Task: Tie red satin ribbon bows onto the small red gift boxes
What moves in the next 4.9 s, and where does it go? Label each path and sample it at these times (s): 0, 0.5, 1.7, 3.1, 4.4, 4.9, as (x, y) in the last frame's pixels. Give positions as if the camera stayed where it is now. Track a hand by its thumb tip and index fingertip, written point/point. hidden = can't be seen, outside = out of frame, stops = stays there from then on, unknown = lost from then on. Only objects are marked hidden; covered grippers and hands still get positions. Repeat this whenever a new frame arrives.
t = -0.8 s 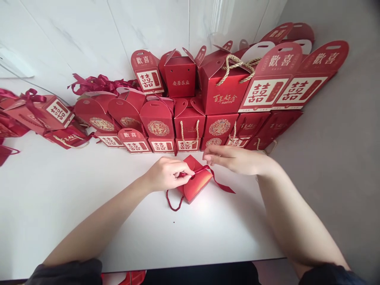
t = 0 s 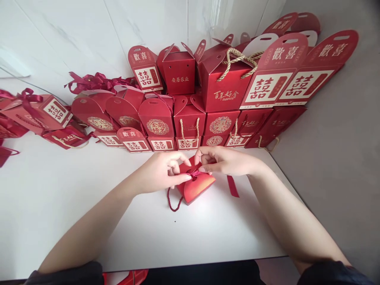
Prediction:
small red gift box with cord handle: (195, 182) (194, 180) (192, 184) (194, 187) (191, 190) (192, 190)
red satin ribbon: (195, 173) (191, 174) (185, 179) (189, 181) (184, 181) (188, 180)
left hand: (190, 177)/(189, 171) (182, 182)/(171, 184) (188, 190)/(165, 190) (180, 194)/(179, 194) (190, 187)/(194, 178) (192, 184)/(181, 172)
right hand: (202, 169)/(199, 167) (207, 169)/(207, 167) (194, 185)/(216, 187) (208, 178)/(218, 181) (197, 182)/(183, 178) (196, 180)/(201, 178)

